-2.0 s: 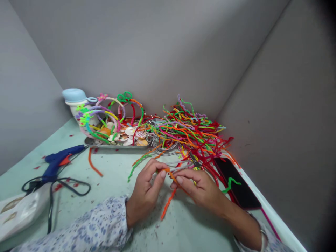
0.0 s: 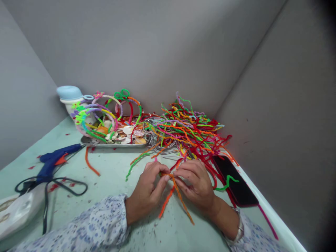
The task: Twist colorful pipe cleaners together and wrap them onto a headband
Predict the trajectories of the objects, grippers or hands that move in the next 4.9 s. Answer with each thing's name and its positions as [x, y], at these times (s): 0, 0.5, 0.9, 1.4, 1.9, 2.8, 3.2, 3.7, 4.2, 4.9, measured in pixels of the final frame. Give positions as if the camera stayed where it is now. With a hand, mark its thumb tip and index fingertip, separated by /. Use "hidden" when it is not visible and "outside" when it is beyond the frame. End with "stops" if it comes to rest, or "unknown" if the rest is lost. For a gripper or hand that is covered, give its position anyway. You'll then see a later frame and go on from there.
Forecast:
orange pipe cleaner: [181, 198] [185, 210] [198, 209] [201, 180] [198, 171] [188, 160] [188, 160] [188, 159] [186, 158] [181, 154]
left hand: [168, 176]/[170, 175] [167, 176]/[170, 179] [168, 176]/[171, 179] [169, 177]/[171, 180] [168, 177]/[171, 181] [170, 179]/[172, 182] [171, 179]/[172, 180] [170, 180]/[171, 183] [168, 177]/[169, 179] [168, 177]/[170, 179]
right hand: [177, 177]/[174, 175] [175, 177]/[175, 176] [174, 177]/[176, 177] [172, 178]/[175, 179] [173, 177]/[174, 178] [176, 174]/[176, 181] [176, 173]/[178, 181] [175, 175]/[177, 181] [175, 178]/[176, 177] [176, 177]/[174, 176]

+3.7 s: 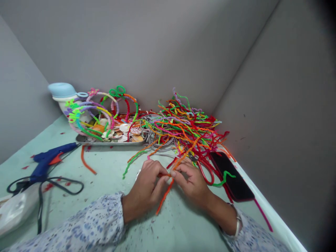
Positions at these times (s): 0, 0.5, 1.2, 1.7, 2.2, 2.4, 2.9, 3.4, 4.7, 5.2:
thin metal headband partly wrapped in pink and green: [167, 175] [165, 172] [165, 171] [165, 172] [166, 172] [166, 172] [166, 173] [167, 172] [173, 169] [169, 169]
orange pipe cleaner: [185, 155] [183, 154] [178, 151] [175, 156] [171, 160] [171, 161] [168, 164] [169, 166] [167, 171] [166, 170]
left hand: [167, 177]/[168, 180] [165, 174]/[166, 176] [165, 174]/[167, 176] [165, 174]/[166, 177] [164, 174]/[167, 176] [164, 174]/[167, 176] [165, 175]/[167, 178] [165, 175]/[167, 178] [164, 174]/[171, 171] [157, 169]/[163, 168]
right hand: [172, 171]/[174, 178] [172, 174]/[172, 174] [173, 174]/[171, 172] [172, 174]/[171, 173] [171, 174]/[170, 171] [170, 174]/[170, 171] [171, 173]/[169, 173] [172, 174]/[171, 173] [182, 171]/[179, 170] [169, 180]/[168, 174]

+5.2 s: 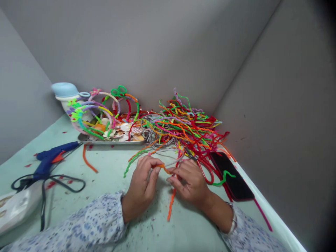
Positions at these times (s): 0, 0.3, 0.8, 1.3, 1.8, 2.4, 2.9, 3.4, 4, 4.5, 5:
thin metal headband partly wrapped in pink and green: [169, 168] [168, 165] [177, 171] [176, 171] [170, 170] [169, 171] [168, 172] [167, 171] [168, 173] stops
orange pipe cleaner: [166, 169] [172, 186] [170, 177] [170, 177] [177, 190] [191, 196] [192, 172] [190, 167] [186, 160] [179, 158] [179, 158]
left hand: [158, 168]/[163, 166] [157, 167]/[162, 166] [166, 174]/[170, 177] [166, 173]/[168, 176] [163, 171]/[168, 174] [166, 174]/[170, 177] [166, 174]/[170, 176] [165, 172]/[168, 175] [165, 174]/[168, 176] [166, 176]/[169, 179] [167, 177]/[169, 180]
right hand: [169, 179]/[169, 173] [178, 188]/[171, 186] [171, 182]/[168, 182] [172, 181]/[172, 190] [176, 172]/[174, 168] [174, 174]/[172, 172] [171, 174]/[172, 173] [172, 172]/[170, 171] [173, 170]/[172, 174] [173, 169]/[176, 179] [173, 170]/[177, 179]

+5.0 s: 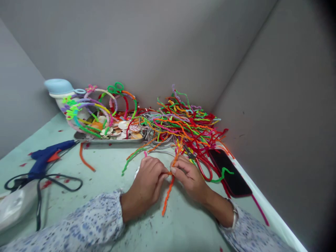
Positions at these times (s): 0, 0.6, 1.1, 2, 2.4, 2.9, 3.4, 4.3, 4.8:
thin metal headband partly wrapped in pink and green: [169, 172] [165, 168] [165, 168] [166, 169] [166, 170] [166, 171] [175, 166] [170, 167] [170, 156]
orange pipe cleaner: [177, 155] [176, 150] [172, 154] [167, 164] [168, 166] [168, 167] [168, 169] [169, 173] [169, 167]
left hand: [166, 174]/[168, 177] [164, 169]/[166, 173] [164, 170]/[167, 173] [164, 171]/[167, 172] [164, 173]/[167, 175] [164, 173]/[167, 175] [162, 172]/[165, 174] [161, 168]/[165, 171] [159, 159]/[161, 162]
right hand: [171, 167]/[175, 176] [171, 171]/[171, 169] [171, 169]/[170, 167] [171, 169]/[169, 168] [171, 171]/[170, 173] [173, 171]/[171, 174] [178, 167]/[174, 162] [178, 165]/[178, 160] [170, 175]/[168, 166]

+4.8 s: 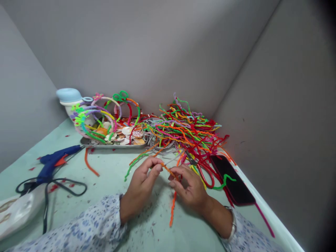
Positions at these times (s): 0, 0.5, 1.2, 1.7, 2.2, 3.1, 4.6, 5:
thin metal headband partly wrapped in pink and green: [171, 162] [175, 167] [170, 157] [171, 162] [169, 165] [172, 159] [176, 173] [175, 173]
orange pipe cleaner: [171, 173] [169, 175] [186, 169] [187, 171] [184, 168] [189, 172] [168, 177] [177, 191]
left hand: [160, 165]/[163, 168] [163, 171]/[166, 171] [159, 163]/[160, 166] [164, 165]/[166, 169] [154, 154]/[153, 160] [154, 155]/[160, 154] [164, 175]/[170, 175] [165, 177]/[170, 178]
right hand: [172, 181]/[170, 172] [170, 181]/[167, 172] [189, 156]/[185, 169] [193, 156]/[187, 161] [189, 159]/[185, 162] [191, 155]/[190, 162] [171, 180]/[165, 180] [170, 179]/[166, 187]

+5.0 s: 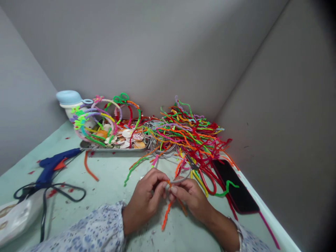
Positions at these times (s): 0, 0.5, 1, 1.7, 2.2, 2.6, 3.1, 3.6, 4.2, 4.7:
thin metal headband partly wrapped in pink and green: [176, 181] [176, 180] [170, 174] [169, 181] [168, 182] [169, 184] [169, 184] [170, 184] [170, 183] [166, 181]
orange pipe cleaner: [178, 200] [179, 201] [176, 194] [182, 205] [192, 194] [188, 177] [184, 172] [183, 168] [182, 167] [179, 166]
left hand: [166, 184]/[171, 185] [165, 183]/[170, 184] [161, 177]/[165, 178] [166, 183]/[172, 184] [166, 184]/[169, 186] [168, 185]/[171, 187] [168, 187]/[169, 188] [169, 188]/[172, 187] [167, 187]/[170, 190] [166, 184]/[168, 186]
right hand: [171, 187]/[167, 194] [171, 186]/[169, 192] [179, 179]/[174, 175] [175, 183]/[172, 182] [175, 185]/[173, 184] [176, 182]/[173, 185] [176, 181]/[173, 186] [176, 179]/[175, 187] [175, 179]/[177, 186] [174, 183]/[172, 182]

